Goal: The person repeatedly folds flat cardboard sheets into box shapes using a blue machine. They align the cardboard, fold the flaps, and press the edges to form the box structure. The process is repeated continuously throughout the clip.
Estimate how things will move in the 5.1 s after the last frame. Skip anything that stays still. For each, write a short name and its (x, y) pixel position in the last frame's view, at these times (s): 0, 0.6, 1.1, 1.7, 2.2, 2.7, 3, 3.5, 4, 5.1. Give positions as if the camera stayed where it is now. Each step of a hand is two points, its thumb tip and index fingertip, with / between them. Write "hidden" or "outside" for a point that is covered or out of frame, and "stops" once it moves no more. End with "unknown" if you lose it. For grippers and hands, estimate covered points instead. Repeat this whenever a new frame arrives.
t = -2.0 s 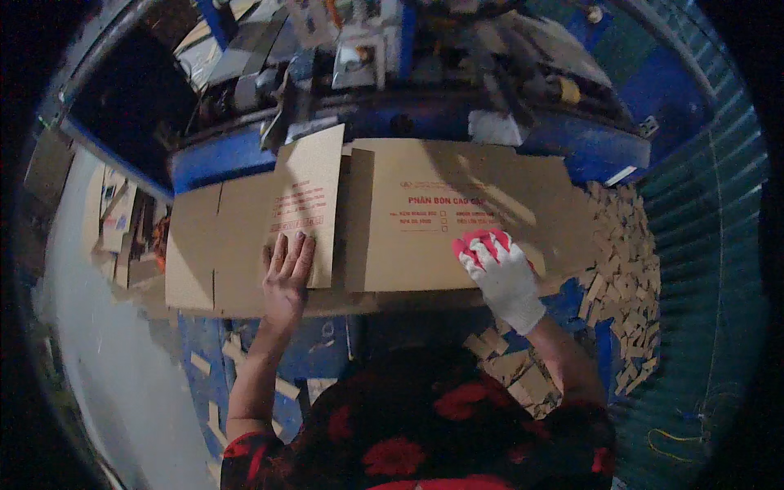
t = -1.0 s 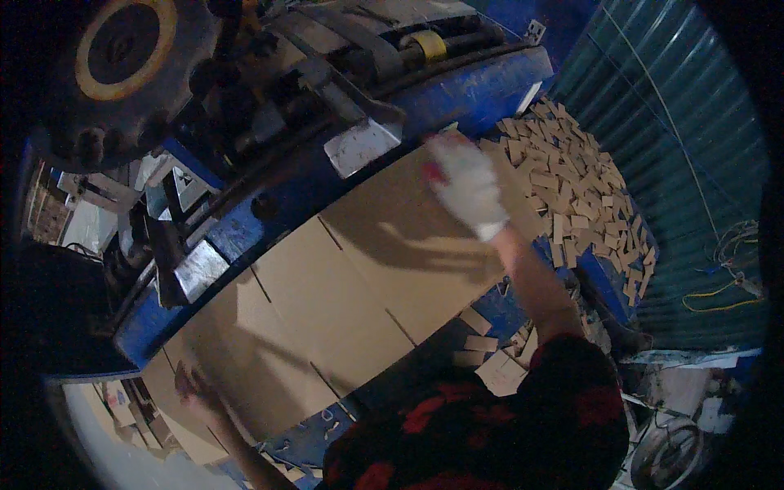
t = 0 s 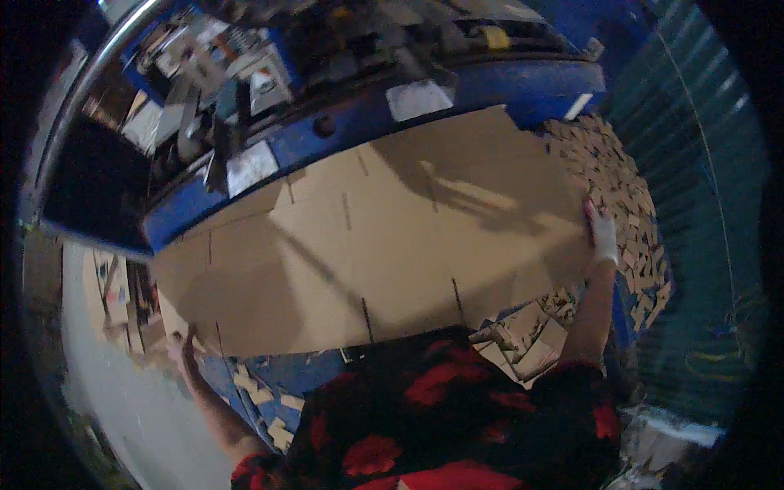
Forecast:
brown cardboard box blank with red print: (374, 255) (346, 281) (334, 270) (328, 214) (294, 146) hidden hidden hidden hidden hidden
brown cardboard box blank with red print: hidden hidden (217, 287) (217, 287) (217, 287) (217, 287) (361, 237) (359, 229) (294, 237) (329, 235)
left hand: (190, 326)/(176, 334) (179, 367)/(183, 330) (299, 329)/(292, 297) (277, 288)/(271, 260) (273, 203)/(266, 175) (216, 250)/(209, 236) (202, 309)/(187, 302) (206, 304)/(192, 295) (218, 283)/(198, 282) unknown
right hand: (588, 206)/(591, 206) (728, 155)/(651, 109) (420, 295)/(390, 282) (450, 239)/(425, 227) (425, 147)/(391, 135) (458, 147)/(459, 112) (544, 182)/(553, 180) (545, 185)/(547, 184) (486, 134)/(492, 124) (545, 201)/(561, 193)

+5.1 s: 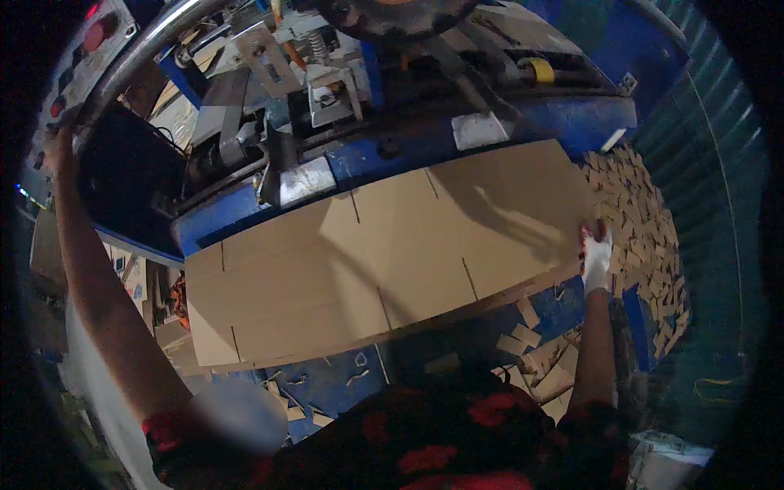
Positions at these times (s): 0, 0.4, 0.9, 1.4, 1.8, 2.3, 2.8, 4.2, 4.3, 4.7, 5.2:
brown cardboard box blank with red print: (386, 251) (408, 248) (394, 240) (389, 246) (399, 252) (391, 258) (389, 260) (385, 223) (385, 223) (395, 228) (390, 242)
left hand: (67, 122)/(61, 122) (91, 159)/(78, 152) (212, 327)/(193, 329) (210, 342)/(186, 346) (198, 352)/(181, 357) (231, 345)/(207, 356) (245, 338)/(215, 347) (274, 326)/(240, 310) (275, 327)/(240, 310) (272, 327)/(236, 315) (222, 341)/(224, 344)
right hand: (586, 229)/(599, 222) (585, 221)/(604, 212) (588, 223)/(618, 212) (589, 248)/(599, 232) (606, 237)/(623, 223) (611, 241)/(637, 225) (613, 225)/(656, 214) (577, 188)/(600, 173) (573, 181)/(598, 161) (556, 203)/(550, 194) (615, 222)/(607, 202)

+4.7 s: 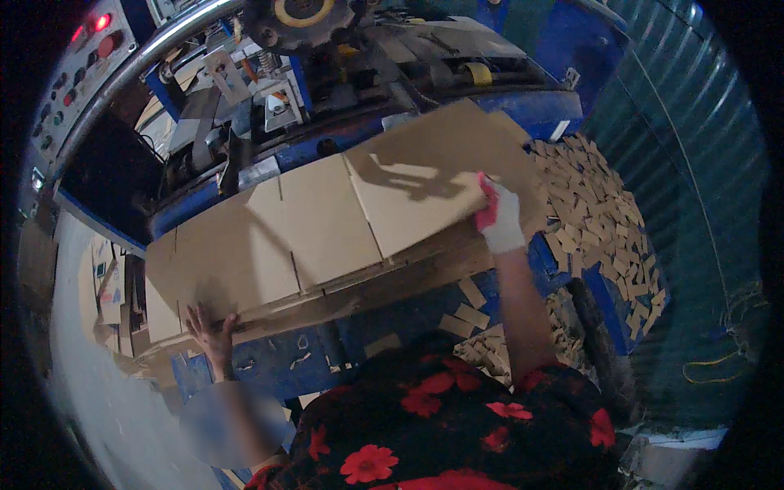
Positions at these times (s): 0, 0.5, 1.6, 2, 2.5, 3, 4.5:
brown cardboard box blank with red print: (337, 223) (318, 231) (327, 172) (331, 103) hidden hidden hidden
brown cardboard box blank with red print: (360, 278) (360, 278) (360, 278) (360, 278) (370, 274) (361, 268) (344, 250)
left hand: (227, 316)/(195, 303) (181, 325)/(184, 329) (268, 238)/(259, 203) (252, 164)/(250, 147) (175, 307)/(163, 308) (170, 324)/(155, 327) (240, 332)/(219, 318)
right hand: (484, 183)/(478, 176) (549, 193)/(541, 178) (395, 198)/(369, 189) (365, 123)/(363, 114) (526, 161)/(537, 160) (579, 197)/(585, 197) (469, 269)/(451, 240)

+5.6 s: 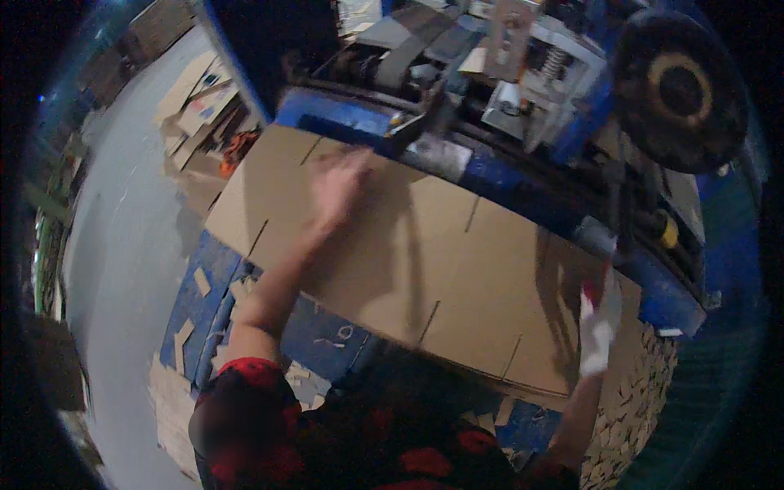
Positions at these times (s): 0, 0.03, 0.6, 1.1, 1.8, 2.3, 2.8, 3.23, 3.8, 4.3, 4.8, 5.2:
brown cardboard box blank with red print: (435, 263) (435, 263) (443, 299) (478, 322) (497, 241) (527, 147) hidden hidden hidden hidden hidden hidden
brown cardboard box blank with red print: hidden hidden (474, 205) (474, 205) (474, 205) (474, 205) (430, 300) (472, 343) (491, 266) (535, 158) hidden hidden
brown cardboard box blank with red print: hidden hidden hidden hidden hidden hidden (503, 229) (503, 229) (503, 229) (503, 229) (428, 267) (442, 298)
left hand: (366, 176)/(363, 151) (334, 181)/(322, 155) (238, 224)/(217, 208) (246, 238)/(213, 231) (392, 251)/(411, 213) (459, 134)/(462, 109) (246, 226)/(221, 209) (236, 230)/(218, 209) (375, 268)/(388, 232) (449, 146)/(460, 121) (275, 196)/(251, 184) (238, 220)/(218, 207)
right hand: (588, 283)/(608, 261) (583, 306)/(605, 283) (565, 441)/(579, 436) (624, 448)/(638, 438) (538, 332)/(530, 304) (580, 206)/(583, 184) (556, 400)/(587, 381) (578, 444)/(593, 438) (525, 354)/(515, 329) (577, 229)/(568, 200) (582, 345)/(604, 322) (587, 433)/(604, 442)

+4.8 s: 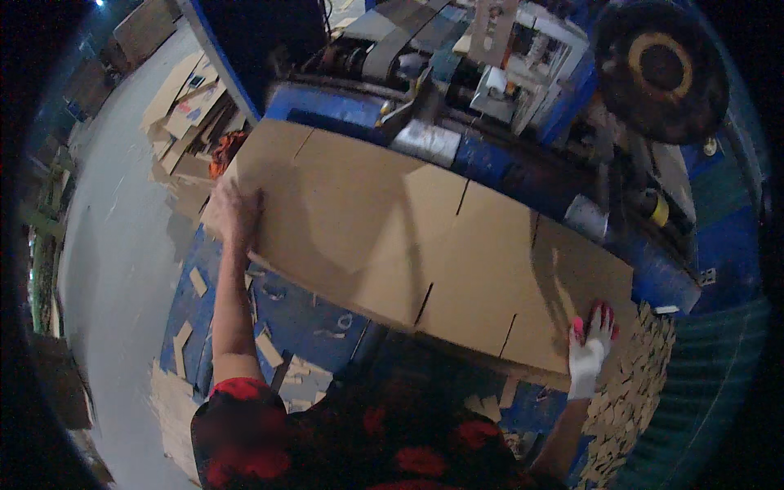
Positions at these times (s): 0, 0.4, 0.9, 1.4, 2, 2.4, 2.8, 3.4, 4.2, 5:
brown cardboard box blank with red print: (423, 251) (439, 282) (465, 289) (433, 295) (508, 214) (526, 134) hidden hidden hidden hidden
brown cardboard box blank with red print: hidden (426, 266) (426, 266) (426, 266) (426, 266) (426, 266) (420, 245) (452, 252) (454, 249) (455, 293)
left hand: (266, 191)/(243, 181) (231, 218)/(210, 207) (228, 208)/(209, 198) (269, 282)/(265, 263) (403, 224)/(421, 196) (448, 115)/(449, 96) (248, 190)/(231, 182) (222, 197)/(209, 194) (198, 173)/(201, 169) (253, 277)/(247, 246)
right hand: (579, 323)/(600, 299) (591, 411)/(608, 419) (561, 389)/(581, 380) (528, 407)/(550, 387) (552, 283)/(540, 258) (577, 189)/(576, 170) (566, 347)/(589, 323) (597, 372)/(610, 377) (601, 389)/(612, 387) (554, 409)/(579, 398)

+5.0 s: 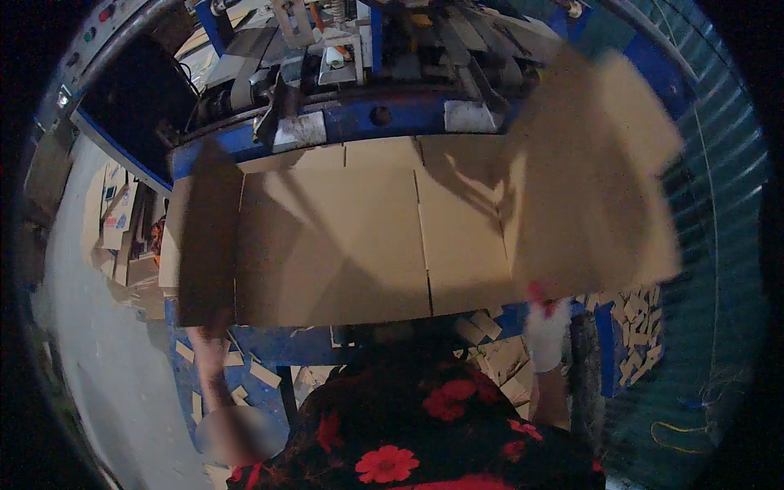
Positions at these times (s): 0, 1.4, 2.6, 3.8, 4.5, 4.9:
brown cardboard box blank with red print: (374, 154) (391, 232) (386, 223) (389, 206) (367, 108) hidden
left hand: (215, 310)/(199, 286) (176, 275)/(159, 275) (216, 285)/(200, 280) (308, 263)/(314, 231) (309, 129)/(305, 112) (224, 214)/(206, 204)
right hand: (534, 288)/(551, 264) (533, 268)/(563, 238) (586, 233)/(592, 233) (481, 253)/(460, 241) (461, 122)/(438, 108) (500, 158)/(507, 130)

